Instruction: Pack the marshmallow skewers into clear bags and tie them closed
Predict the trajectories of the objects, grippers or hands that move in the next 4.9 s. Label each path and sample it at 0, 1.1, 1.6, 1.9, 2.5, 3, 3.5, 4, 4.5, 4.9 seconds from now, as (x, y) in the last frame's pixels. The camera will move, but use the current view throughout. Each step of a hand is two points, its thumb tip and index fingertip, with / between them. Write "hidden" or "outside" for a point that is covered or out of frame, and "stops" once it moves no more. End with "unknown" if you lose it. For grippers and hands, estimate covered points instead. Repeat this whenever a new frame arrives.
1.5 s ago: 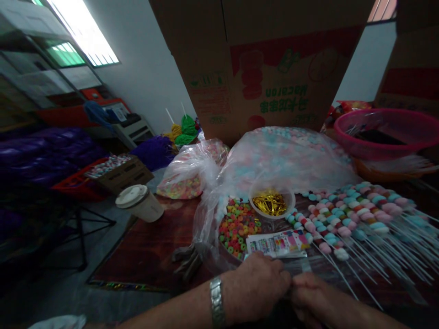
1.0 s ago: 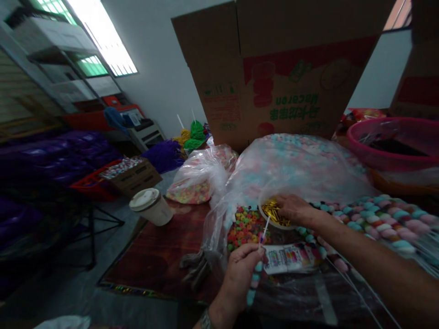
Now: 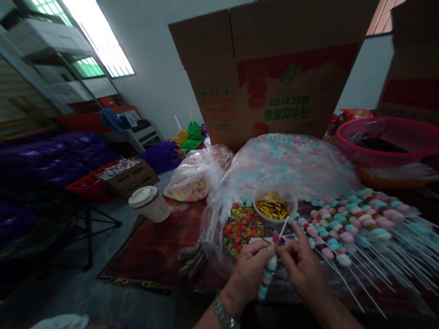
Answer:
bagged marshmallow skewer: (268, 272) (287, 250) (363, 280) hidden hidden hidden hidden hidden hidden hidden
pink and blue marshmallow skewer: hidden hidden hidden hidden hidden hidden (325, 231) (334, 256) (306, 269) (293, 265)
clear printed candy bag: hidden hidden hidden (297, 242) (290, 246) (309, 273) (286, 245) (289, 245) (298, 268) (293, 266)
right hand: (281, 245)/(275, 232) (286, 258)/(288, 280) (373, 292)/(354, 286) unknown

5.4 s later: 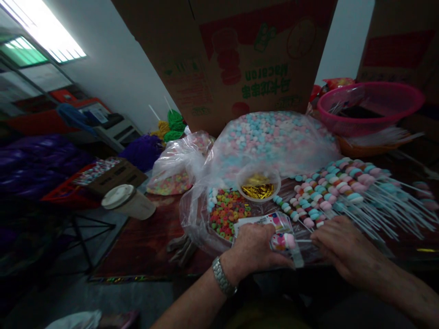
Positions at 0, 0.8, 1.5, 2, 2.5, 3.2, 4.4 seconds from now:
pink and blue marshmallow skewer: (275, 242) (269, 240) (263, 258) (259, 272) (244, 263) (227, 251) (239, 251)
clear printed candy bag: (275, 242) (269, 240) (265, 255) (261, 268) (246, 260) (227, 251) (239, 251)
gold twist tie: hidden hidden hidden hidden hidden (252, 185) (249, 218)
left hand: (294, 268)/(271, 242) (279, 251)/(262, 237) (308, 280)/(294, 252) (277, 250)/(273, 263) (269, 279)/(265, 275) (233, 223)/(237, 230) (244, 223)/(247, 228)
right hand: (318, 243)/(315, 254) (318, 243)/(319, 257) (293, 256)/(293, 262) (291, 241)/(286, 247) (276, 276)/(279, 287) (253, 187)/(254, 190) (254, 219)/(250, 223)

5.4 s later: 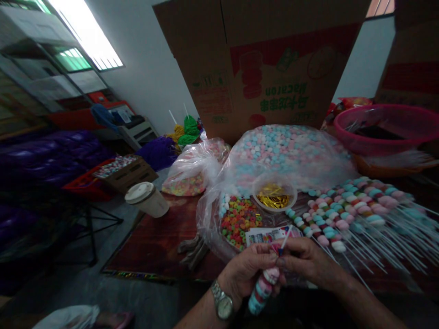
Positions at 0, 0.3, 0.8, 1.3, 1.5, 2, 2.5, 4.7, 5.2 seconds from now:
pink and blue marshmallow skewer: (263, 289) (263, 278) (266, 272) (253, 235) (266, 238) (319, 243) hidden hidden hidden
clear printed candy bag: (263, 289) (263, 278) (266, 272) (253, 235) (266, 240) (319, 244) hidden hidden hidden
clear printed candy bag: hidden hidden hidden hidden hidden (277, 237) (289, 236) hidden (281, 231)
gold twist tie: (279, 256) (276, 245) (279, 241) hidden hidden hidden hidden hidden hidden
left hand: (277, 258)/(278, 262) (275, 245)/(276, 247) (280, 238)/(274, 245) unknown
right hand: (276, 259)/(279, 270) (275, 247)/(281, 263) (283, 248)/(283, 260) (273, 255)/(275, 268) (269, 250)/(271, 262) (330, 261)/(319, 254) (354, 278)/(353, 278) unknown

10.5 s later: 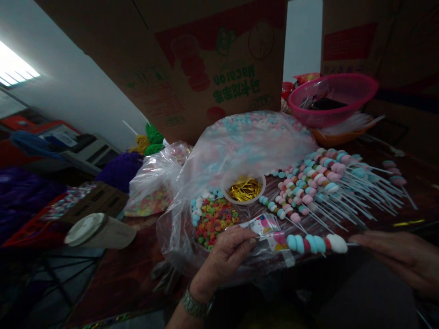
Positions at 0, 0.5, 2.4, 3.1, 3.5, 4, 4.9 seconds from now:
blue and white marshmallow skewer: (316, 244) (316, 232) (273, 255) (263, 253) (262, 253) (251, 246) (254, 249)
clear printed candy bag: (268, 241) (267, 248) (274, 254) (265, 252) (265, 252) (255, 245) (257, 249)
left hand: (254, 242)/(260, 243) (253, 245)/(260, 248) (292, 279)/(276, 259) (270, 268)/(261, 252) (276, 265)/(264, 252) (258, 256)/(245, 244) (260, 254)/(245, 245)
right hand: (366, 251)/(345, 248) (373, 244)/(348, 235) unknown

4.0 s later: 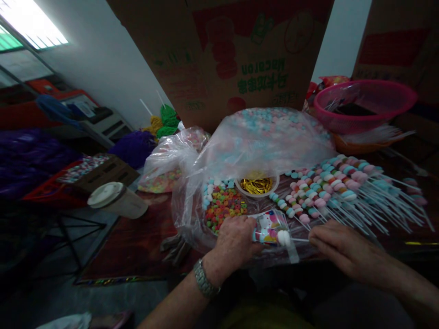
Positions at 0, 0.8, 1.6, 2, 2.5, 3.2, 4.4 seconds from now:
blue and white marshmallow skewer: (261, 236) (263, 239) (270, 247) (268, 255) (269, 242) (264, 241) (238, 276)
clear printed candy bag: (263, 236) (264, 239) (281, 245) (283, 249) (274, 233) (271, 236) (238, 276)
left hand: (266, 246)/(254, 233) (267, 244)/(254, 234) (296, 274)/(287, 234) (288, 280)/(288, 263) (283, 248)/(283, 237) (283, 252)/(276, 240) (272, 260)/(269, 261)
right hand: (313, 243)/(315, 255) (314, 250)/(321, 267) (302, 235)/(290, 229) (306, 243)/(290, 236) (284, 242)/(279, 247) (290, 227)/(290, 238) (276, 253)/(266, 254)

